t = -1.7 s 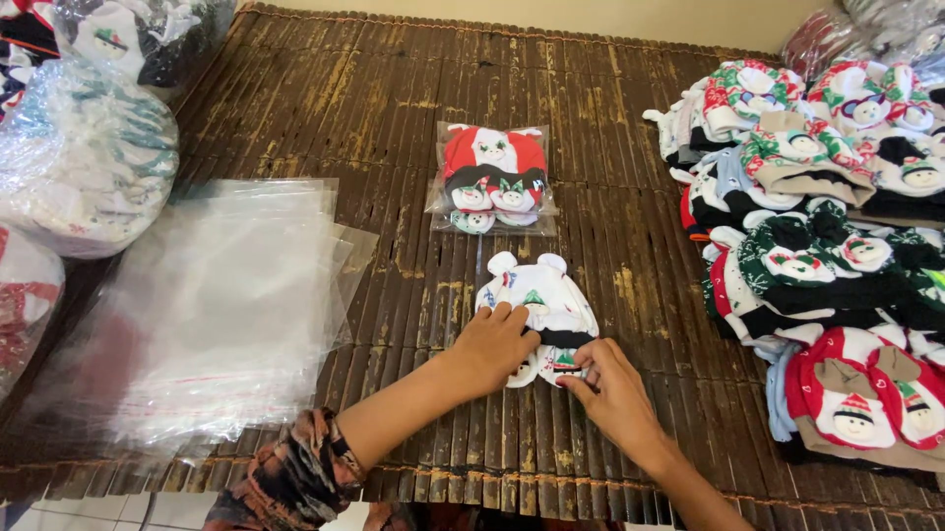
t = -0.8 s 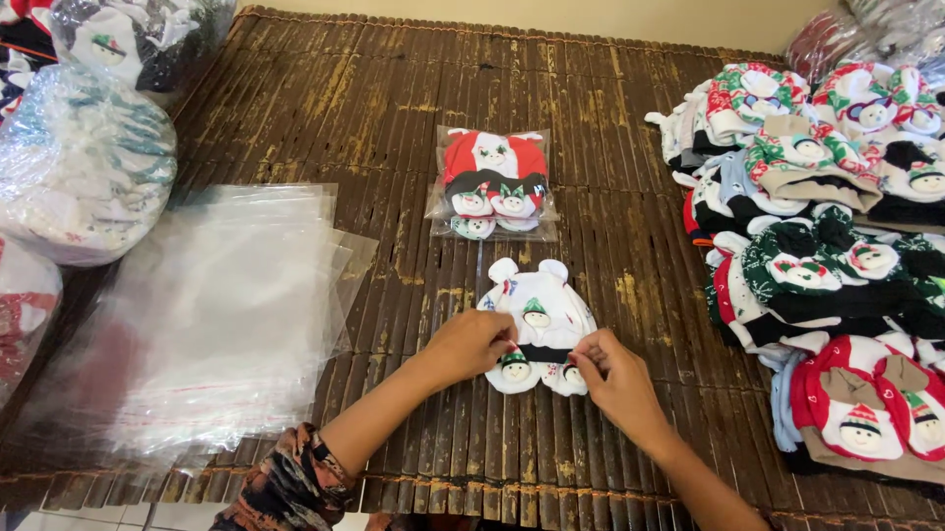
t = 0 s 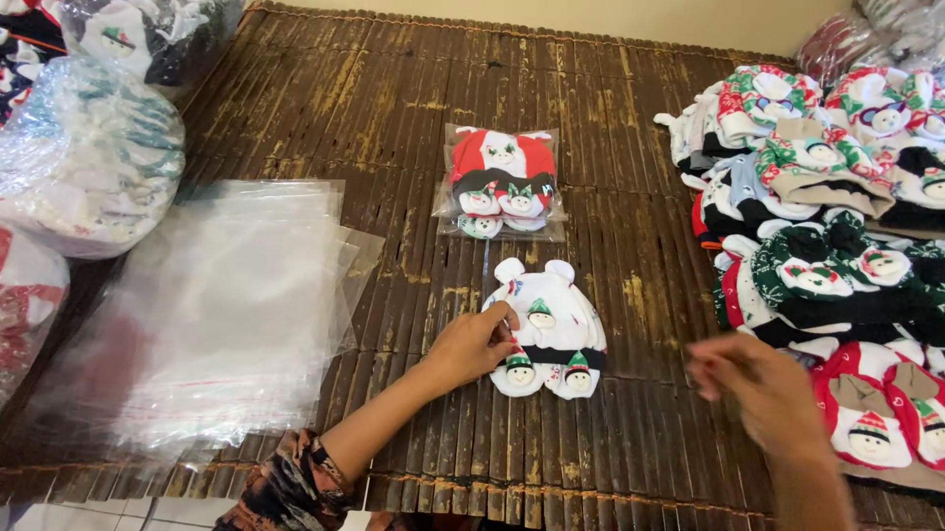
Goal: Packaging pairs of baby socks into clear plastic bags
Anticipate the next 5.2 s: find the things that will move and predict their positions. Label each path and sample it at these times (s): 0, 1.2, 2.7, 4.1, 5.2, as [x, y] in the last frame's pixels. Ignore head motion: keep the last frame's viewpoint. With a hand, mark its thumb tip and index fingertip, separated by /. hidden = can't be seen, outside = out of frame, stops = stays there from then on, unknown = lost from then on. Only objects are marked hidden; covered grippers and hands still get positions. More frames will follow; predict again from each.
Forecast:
white baby hat and snowman socks set: [543, 330] [537, 327] [535, 329] [531, 383] [539, 382]
clear plastic bag: hidden hidden [455, 288] [458, 306] [482, 274]
left hand: [506, 348]/[510, 330] [288, 352]/[290, 316] [476, 340]/[471, 341] [491, 344]/[504, 334] [515, 370]/[537, 330]
right hand: [711, 357]/[695, 352] [584, 359]/[591, 357] [551, 337]/[577, 335] [550, 384]/[565, 335] [507, 392]/[510, 363]

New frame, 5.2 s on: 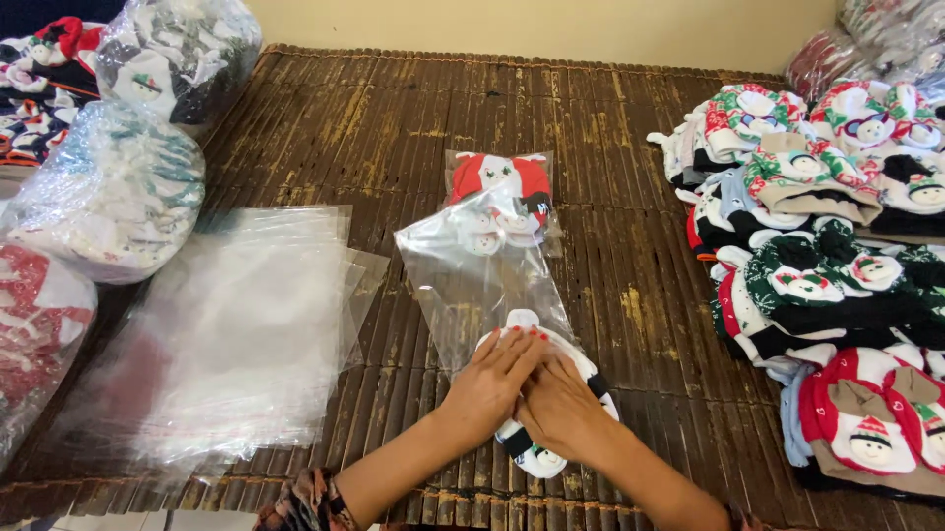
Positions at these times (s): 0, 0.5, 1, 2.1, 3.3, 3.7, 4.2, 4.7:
white baby hat and snowman socks set: [543, 392] [539, 396] [526, 396] [535, 369] [548, 373] [557, 319] [565, 339] [568, 371]
clear plastic bag: [484, 288] [485, 306] [483, 310] [504, 319] [560, 334] [566, 300] [560, 327] [556, 355]
left hand: [520, 381]/[539, 341] [482, 355]/[480, 335] [499, 373]/[508, 348] [522, 440]/[528, 384] [503, 443]/[522, 379] [506, 366]/[532, 339] [537, 371]/[547, 353] [547, 426]/[569, 391]
right hand: [512, 403]/[515, 375] [575, 386]/[592, 370] [554, 394]/[565, 367] [588, 426]/[565, 357] [583, 447]/[579, 386] [600, 383]/[605, 369] [616, 388]/[614, 381] [555, 503]/[552, 449]

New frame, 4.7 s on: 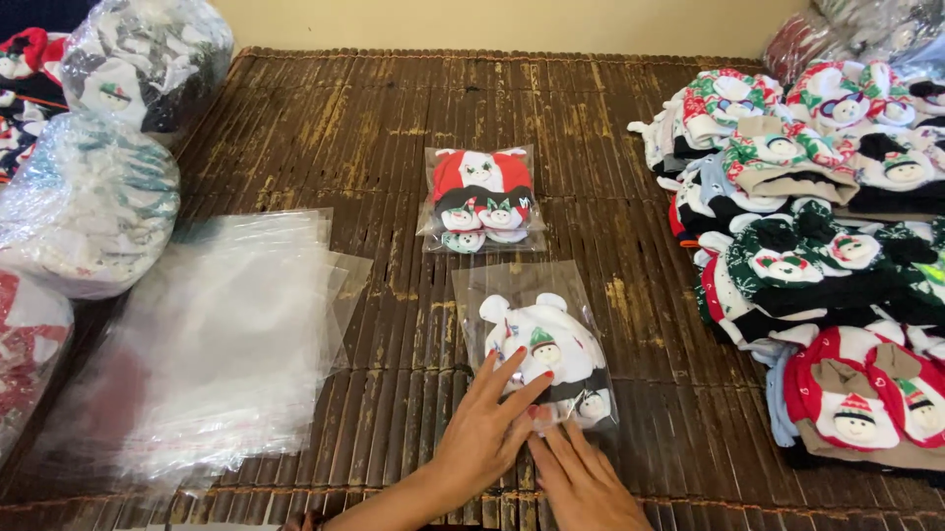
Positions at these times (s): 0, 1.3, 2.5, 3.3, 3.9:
white baby hat and snowman socks set: [546, 361] [521, 327] [525, 315] [512, 323] [524, 308]
clear plastic bag: [534, 347] [523, 354] [524, 333] [505, 322] [520, 308]
left hand: [527, 418]/[547, 381] [449, 382]/[451, 362] [458, 365]/[466, 364] [440, 344]/[433, 337] [458, 340]/[453, 297]
right hand: [540, 492]/[535, 440] [625, 384]/[620, 407] [608, 354]/[599, 356] [585, 340]/[583, 337] [603, 354]/[612, 312]

